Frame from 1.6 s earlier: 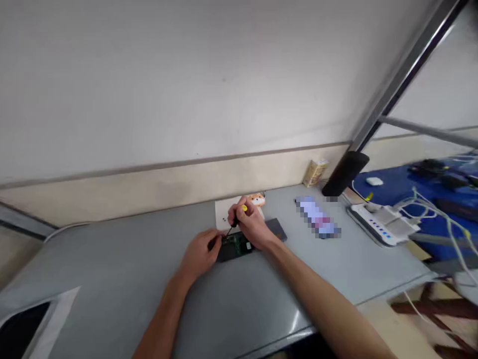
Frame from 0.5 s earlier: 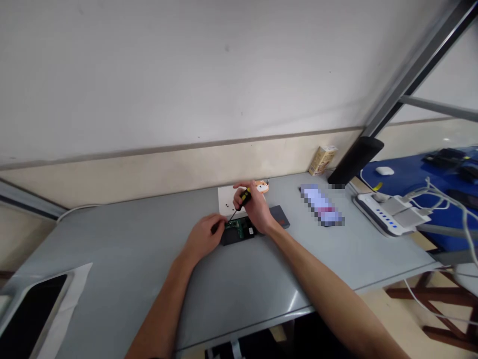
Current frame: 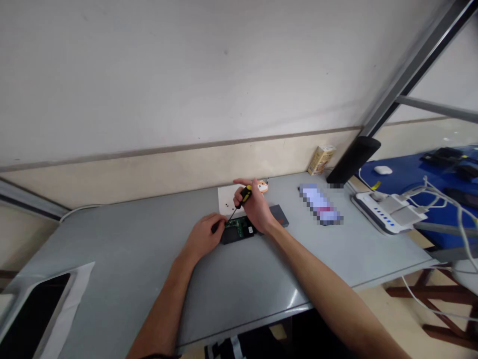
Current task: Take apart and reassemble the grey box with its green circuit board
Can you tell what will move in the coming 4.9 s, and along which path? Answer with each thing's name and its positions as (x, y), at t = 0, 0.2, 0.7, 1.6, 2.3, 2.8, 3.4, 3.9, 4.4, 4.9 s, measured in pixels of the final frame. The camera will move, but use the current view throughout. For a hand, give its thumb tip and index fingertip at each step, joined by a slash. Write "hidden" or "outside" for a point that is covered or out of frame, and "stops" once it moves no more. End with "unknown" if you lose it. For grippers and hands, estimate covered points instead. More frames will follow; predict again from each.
black and yellow screwdriver: (242, 199) (238, 201) (238, 200) (248, 193) (279, 211) (256, 222) (272, 194) (261, 198) (267, 200) (263, 206)
grey box with green circuit board: (238, 230) (237, 229) (239, 228) (238, 228) (240, 230) (239, 230) (247, 227) stops
grey box cover: (278, 215) (278, 215) (278, 215) (278, 215) (263, 218) (242, 226) (248, 225) (245, 219) stops
left hand: (223, 222)/(229, 223) (224, 221)/(229, 223) (223, 222)/(229, 223) (225, 222)/(230, 224) (231, 245)/(231, 216) (240, 246)/(236, 211) (239, 234)/(238, 222) (232, 221)/(233, 231) (234, 228)/(231, 216) (231, 228)/(231, 222)
right hand: (253, 181)/(237, 185) (243, 188)/(239, 191) (247, 184)/(238, 189) (241, 190)/(235, 187) (272, 226)/(264, 214) (253, 240)/(245, 225) (287, 181)/(274, 189) (265, 194)/(257, 195) (276, 189)/(267, 195) (273, 194)/(265, 201)

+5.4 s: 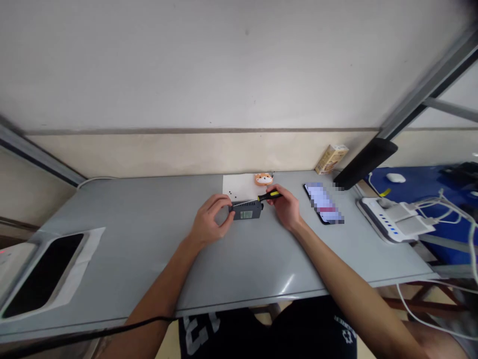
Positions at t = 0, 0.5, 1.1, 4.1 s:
black and yellow screwdriver: (266, 196) (265, 198) (285, 187) hidden
right hand: (277, 186)/(269, 192) (276, 187)/(268, 193) (301, 172)/(289, 183) unknown

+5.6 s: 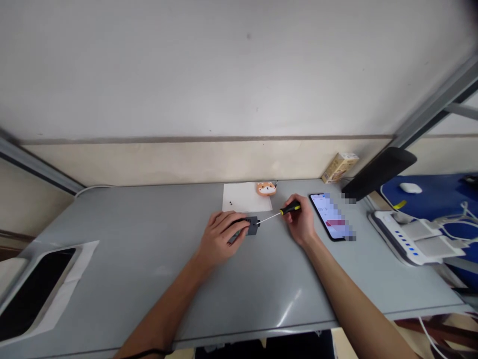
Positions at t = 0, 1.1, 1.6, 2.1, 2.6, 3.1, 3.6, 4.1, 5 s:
black and yellow screwdriver: (288, 208) (284, 209) (281, 204) (260, 202) (278, 199) (279, 200) (283, 203) (272, 207) (259, 205)
grey box with green circuit board: (245, 228) (246, 227) (249, 227) (247, 228) (249, 228) (253, 234) (251, 221) (249, 221) (246, 221)
left hand: (243, 228)/(249, 226) (245, 228)/(254, 223) (246, 229)/(256, 227) (236, 233)/(247, 224) (238, 223)/(239, 217) (245, 251)/(249, 221) (236, 217)/(238, 225) (230, 218)/(235, 211) (231, 224)/(233, 219)
right hand: (294, 195)/(290, 205) (291, 197)/(287, 206) (290, 193)/(282, 200) (263, 195)/(257, 200) (289, 189)/(279, 196) (290, 189)/(281, 197) (291, 191)/(286, 200) (281, 194)/(272, 201) (262, 199)/(255, 201)

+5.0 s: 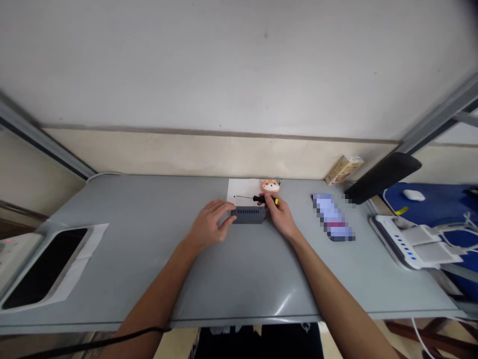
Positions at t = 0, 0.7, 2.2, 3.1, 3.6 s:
black and yellow screwdriver: (262, 199) (296, 197) (293, 201) stops
left hand: (234, 216)/(237, 212) (253, 215)/(260, 212) stops
right hand: (266, 194)/(259, 197) (304, 189)/(300, 193) (300, 192)/(296, 196) stops

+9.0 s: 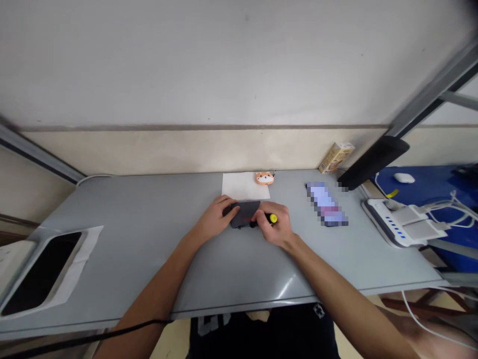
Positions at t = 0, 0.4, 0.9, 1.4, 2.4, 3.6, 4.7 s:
black and yellow screwdriver: (264, 218) (261, 221) (276, 203) (280, 194) (288, 194) (265, 217) (281, 196)
grey box with green circuit board: (244, 214) (244, 214) (248, 215) (246, 213) (244, 230) (235, 230) (233, 228)
grey box cover: (244, 214) (244, 214) (248, 215) (246, 212) (244, 230) (236, 230) (233, 227)
left hand: (239, 207)/(242, 206) (235, 205)/(240, 203) (246, 220)/(247, 216) (231, 191)/(232, 194) (236, 212)/(246, 206) (240, 215)/(248, 212) (235, 191)/(234, 191)
right hand: (258, 212)/(256, 226) (256, 213)/(252, 227) (282, 190)/(273, 202) (290, 181)/(281, 191) (296, 179)/(287, 191) (264, 201)/(262, 217) (290, 182)/(283, 191)

